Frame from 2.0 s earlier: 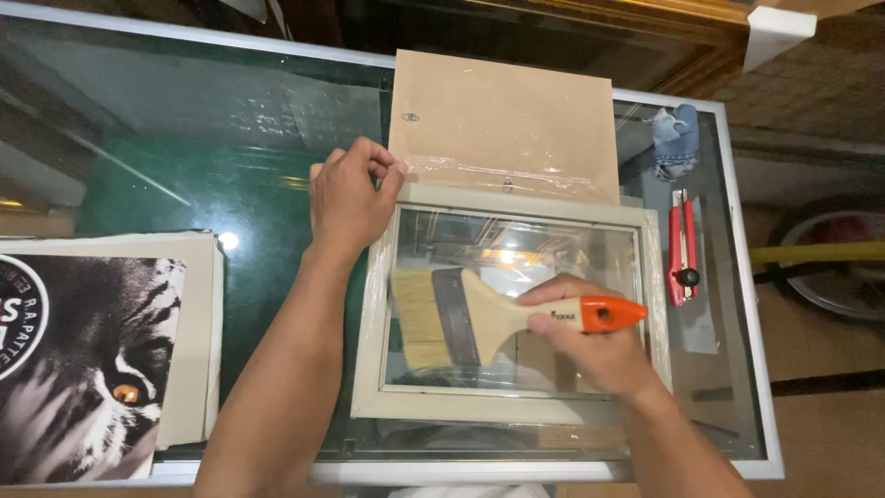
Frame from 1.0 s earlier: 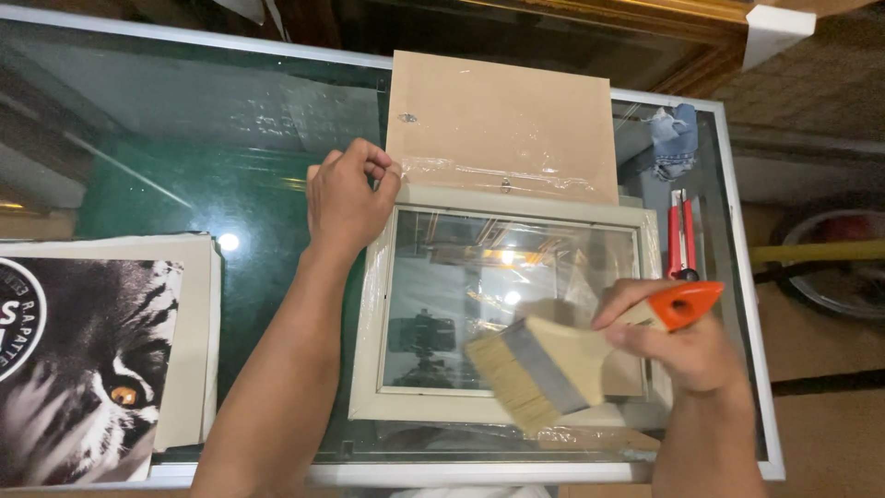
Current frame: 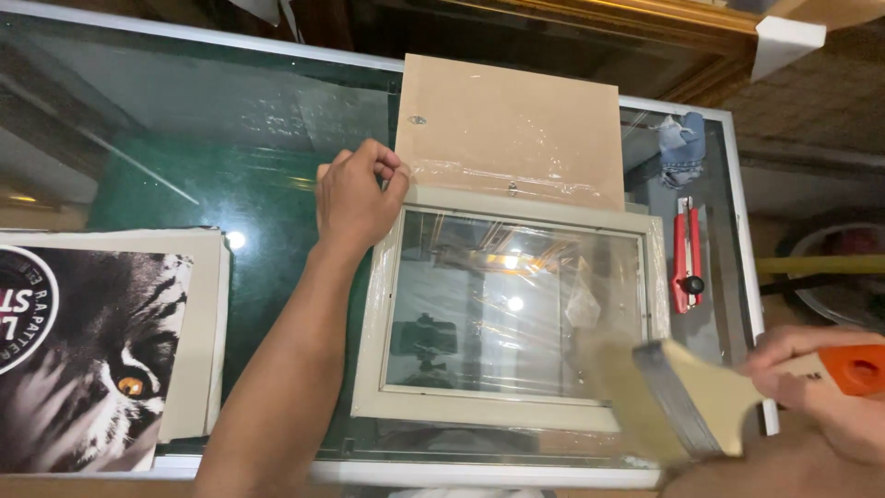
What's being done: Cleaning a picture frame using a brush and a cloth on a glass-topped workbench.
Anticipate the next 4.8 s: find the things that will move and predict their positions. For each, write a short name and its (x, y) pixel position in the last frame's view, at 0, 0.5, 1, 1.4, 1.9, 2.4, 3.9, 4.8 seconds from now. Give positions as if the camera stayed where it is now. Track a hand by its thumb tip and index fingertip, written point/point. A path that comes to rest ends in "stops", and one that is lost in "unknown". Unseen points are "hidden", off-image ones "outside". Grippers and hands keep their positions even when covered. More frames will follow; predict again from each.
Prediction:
wide paintbrush with orange-tipped handle: (719, 396) (691, 281) (578, 262) (703, 261) (510, 252) (690, 278) (486, 333) (483, 305)
right hand: (761, 383)/(743, 385) (751, 264)/(749, 255) (666, 251)/(621, 231) (772, 260)/(761, 241) (574, 259)/(549, 234) (761, 265)/(739, 252) (526, 331)/(513, 313) (534, 334)/(524, 298)

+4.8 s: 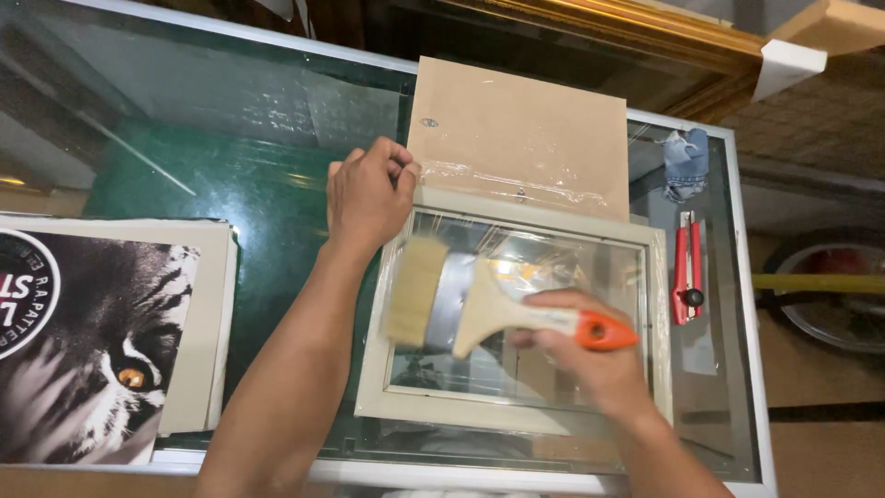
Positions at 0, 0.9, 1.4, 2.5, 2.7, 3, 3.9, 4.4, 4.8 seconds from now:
wide paintbrush with orange-tipped handle: (489, 310) (585, 253) (662, 292) (742, 271) (828, 227) (567, 273) (729, 241) (628, 340) (687, 342)
right hand: (539, 341)/(531, 305) (644, 290)/(642, 254) (739, 295)/(725, 277) (830, 281)/(820, 279) outside/(870, 263) (626, 295)/(619, 277) (807, 278)/(801, 274) (691, 310)/(682, 298) unknown

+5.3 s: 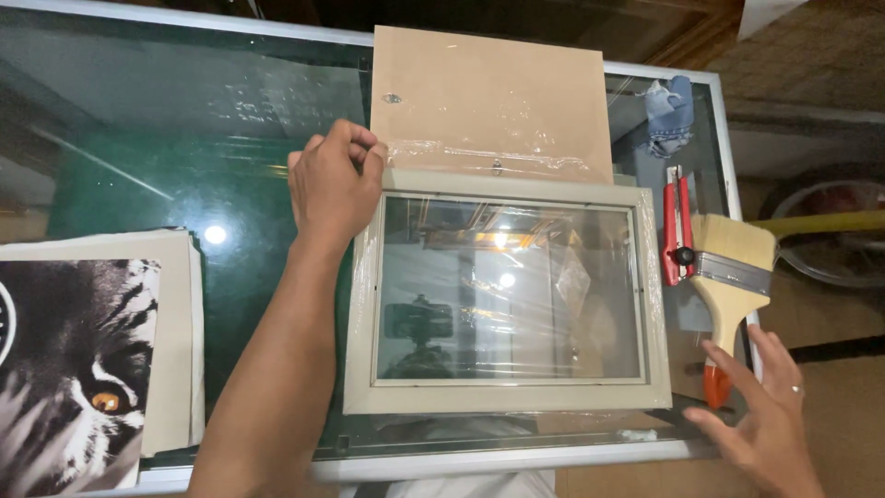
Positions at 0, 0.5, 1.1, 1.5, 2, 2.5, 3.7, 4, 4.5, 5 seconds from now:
blue denim cloth: (669, 115) (661, 115) (534, 238) (495, 298) (536, 337) (529, 306) (488, 290) (489, 298) (561, 224) (534, 239)
left hand: (375, 153)/(372, 152) (374, 150)/(370, 151) (402, 155)/(384, 143) (478, 265)/(484, 255) (528, 341)/(512, 308) (515, 304)/(481, 233) (489, 285)/(492, 279) (488, 282)/(487, 265) (376, 180)/(370, 165) (385, 180)/(375, 163)
right hand: (694, 409)/(714, 351) (671, 151)/(679, 101) (564, 223)/(550, 244) (524, 268)/(526, 264) (551, 296)/(556, 279) (570, 262)/(575, 255) (503, 294)/(517, 276) (506, 287)/(504, 249) (598, 243)/(575, 208) (532, 282)/(538, 236)

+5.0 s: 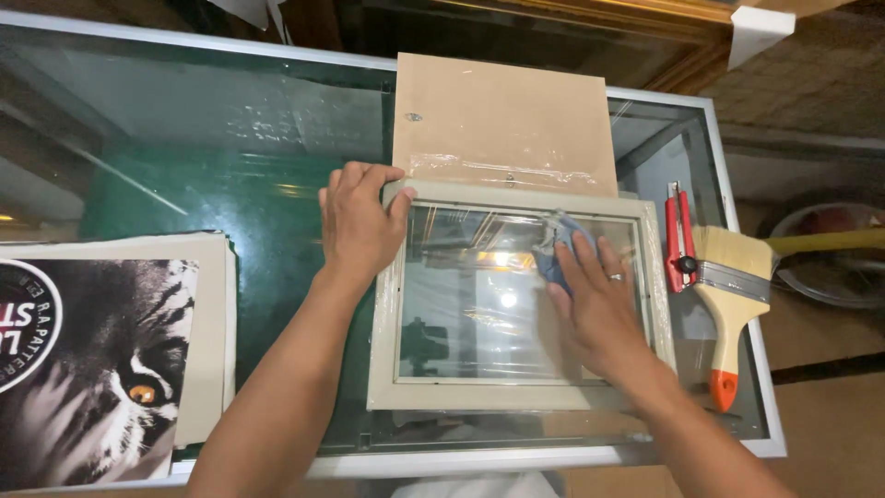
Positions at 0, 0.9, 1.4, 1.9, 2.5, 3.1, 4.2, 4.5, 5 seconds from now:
blue denim cloth: (564, 249) (576, 242) (547, 233) (438, 242) (613, 229) (557, 237) (575, 280) (578, 286) (416, 282)
right hand: (549, 292)/(553, 249) (525, 279)/(569, 234) (539, 267)/(535, 230) (432, 260)/(436, 234) (604, 235)/(614, 234) (556, 251)/(560, 240) (578, 292)/(595, 286) (601, 336)/(591, 291) (435, 309)/(417, 287)

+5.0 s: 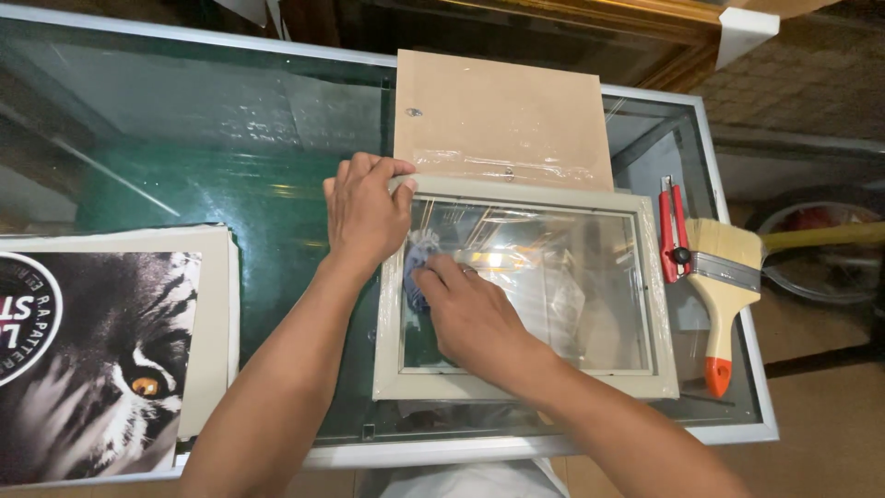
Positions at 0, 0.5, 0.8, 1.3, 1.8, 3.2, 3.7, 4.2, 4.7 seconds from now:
blue denim cloth: (420, 273) (616, 325) (475, 303) (597, 301) (430, 319) (583, 267) (415, 228) (420, 343) (450, 223)
right hand: (440, 298)/(421, 277) (619, 324)/(609, 293) (479, 306)/(471, 278) (606, 330)/(590, 296) (458, 353)/(432, 316) (590, 285)/(585, 262) (437, 231)/(424, 216) (444, 340)/(422, 326) (478, 234)/(461, 213)

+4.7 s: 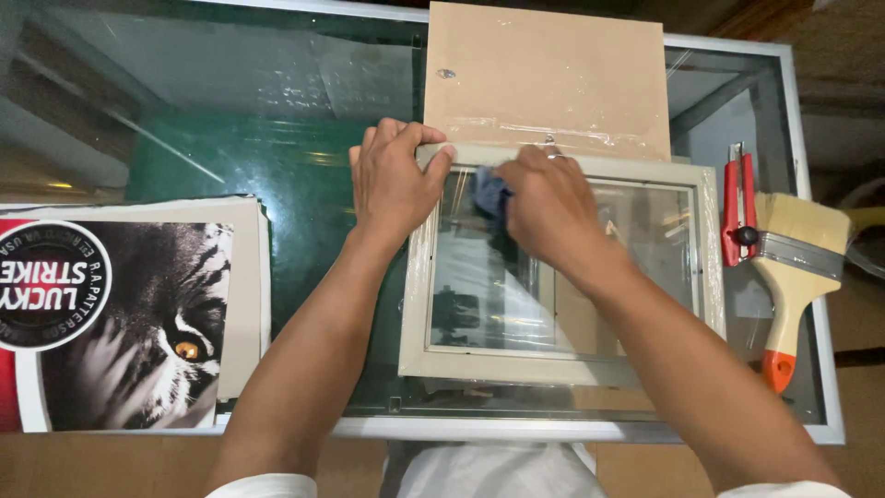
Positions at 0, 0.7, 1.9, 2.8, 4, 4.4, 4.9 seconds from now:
blue denim cloth: (489, 192) (654, 209) (447, 227) (466, 186) (469, 195) (671, 222) (458, 212)
right hand: (519, 205)/(502, 182) (653, 234)/(671, 197) (454, 237)/(461, 210) (470, 202)/(478, 185) (478, 222)/(474, 196) (660, 237)/(673, 219) (470, 240)/(471, 213)

